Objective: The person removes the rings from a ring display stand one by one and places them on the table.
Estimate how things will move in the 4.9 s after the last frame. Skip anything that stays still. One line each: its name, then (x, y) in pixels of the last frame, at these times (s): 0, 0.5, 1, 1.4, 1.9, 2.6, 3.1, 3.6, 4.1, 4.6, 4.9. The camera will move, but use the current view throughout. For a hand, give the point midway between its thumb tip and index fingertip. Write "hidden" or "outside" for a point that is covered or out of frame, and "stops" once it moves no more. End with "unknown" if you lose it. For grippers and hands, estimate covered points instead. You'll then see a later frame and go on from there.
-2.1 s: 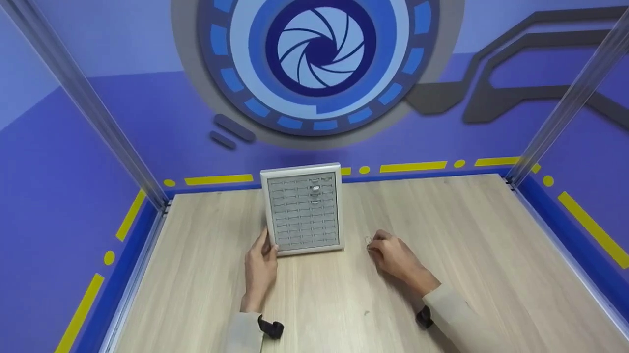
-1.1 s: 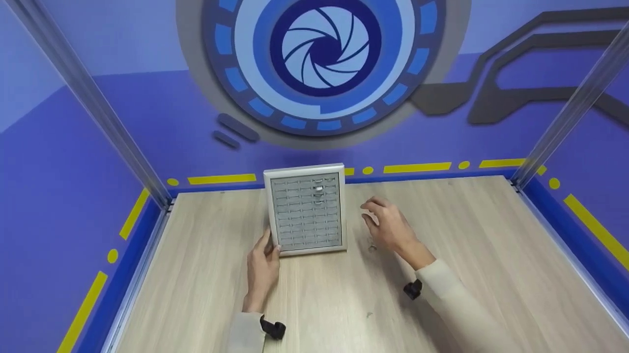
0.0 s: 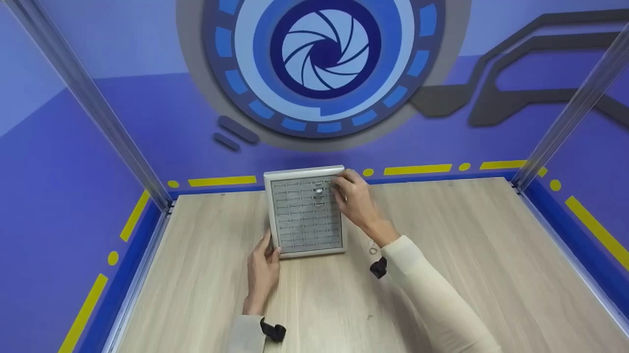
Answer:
thin metal ring: (331, 183) (330, 184) (330, 184) (330, 184) (334, 183) (346, 186) (356, 199) (368, 214) (379, 227) (380, 239) (381, 244)
right hand: (335, 188) (331, 186) (333, 186) (333, 187) (337, 186) (350, 191) (361, 205) (373, 221) (383, 236) (385, 246) (386, 250)

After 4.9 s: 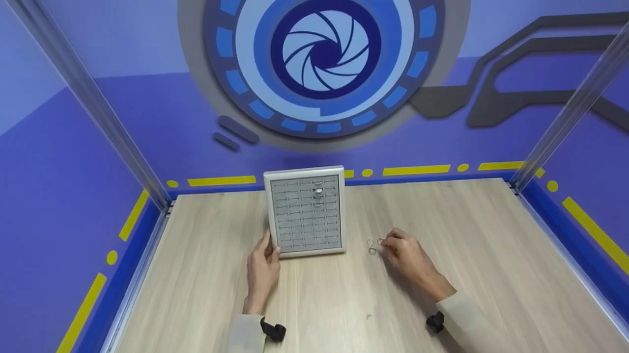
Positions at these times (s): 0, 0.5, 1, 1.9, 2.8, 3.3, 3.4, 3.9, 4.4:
right hand: (385, 250) (386, 255) (385, 256) (386, 255) (363, 227) (341, 217) (338, 216) (325, 211) (321, 209)

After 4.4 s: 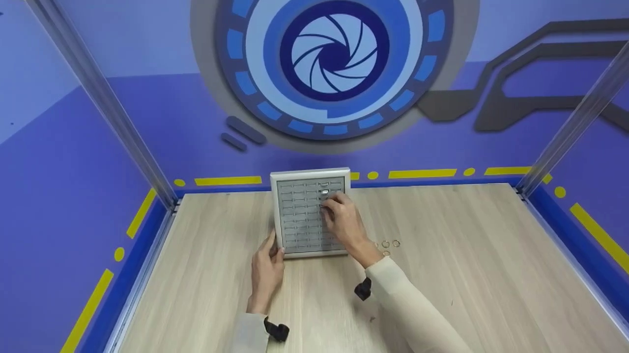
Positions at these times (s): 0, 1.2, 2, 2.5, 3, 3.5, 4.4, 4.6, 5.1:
thin gold ring: (323, 206) (324, 206) (324, 207) (331, 212) (348, 219) (365, 230) (393, 245) (394, 248) (396, 253)
right hand: (326, 211) (327, 210) (327, 211) (335, 217) (350, 223) (368, 232) (395, 250) (397, 253) (399, 257)

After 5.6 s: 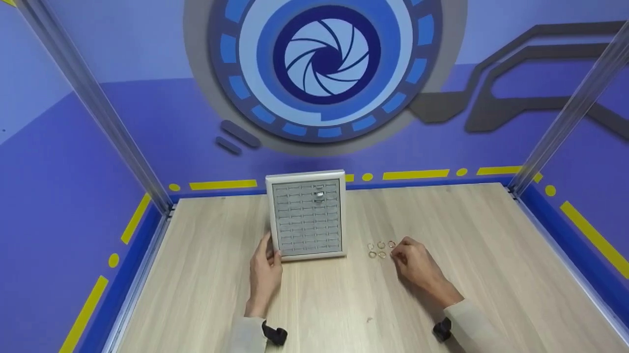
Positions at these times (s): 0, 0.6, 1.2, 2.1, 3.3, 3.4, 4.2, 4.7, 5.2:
right hand: (397, 260) (396, 259) (394, 250) (357, 220) (322, 207) (321, 206) (322, 205) (323, 207) (327, 212)

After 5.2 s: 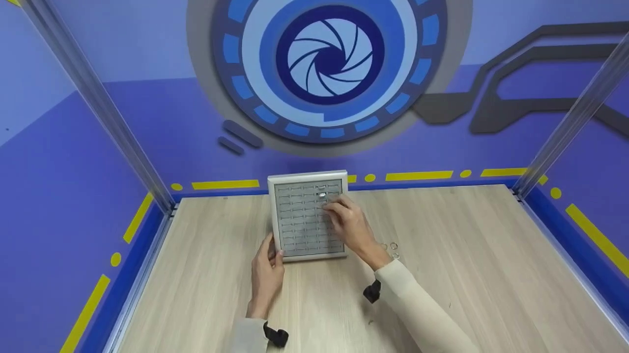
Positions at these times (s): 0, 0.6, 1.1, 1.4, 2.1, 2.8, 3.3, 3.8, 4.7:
gold band ring: (324, 208) (337, 219) (355, 229) (363, 237) (373, 256) (375, 266) stops
right hand: (329, 213) (343, 223) (359, 234) (366, 243) (376, 261) (380, 271) (379, 272) (378, 267) (347, 226)

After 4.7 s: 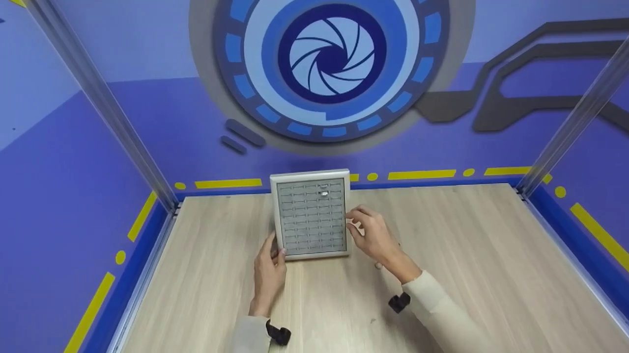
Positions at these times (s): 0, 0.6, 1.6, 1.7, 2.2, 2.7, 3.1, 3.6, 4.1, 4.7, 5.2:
wide silver ring: (323, 193) (323, 193) (324, 193) (324, 193) (324, 193) (324, 193) (324, 193) (324, 194) (333, 202) (355, 216) (374, 228)
right hand: (350, 224) (333, 206) (326, 197) (326, 197) (327, 196) (327, 197) (328, 197) (329, 196) (338, 204) (359, 220) (376, 235)

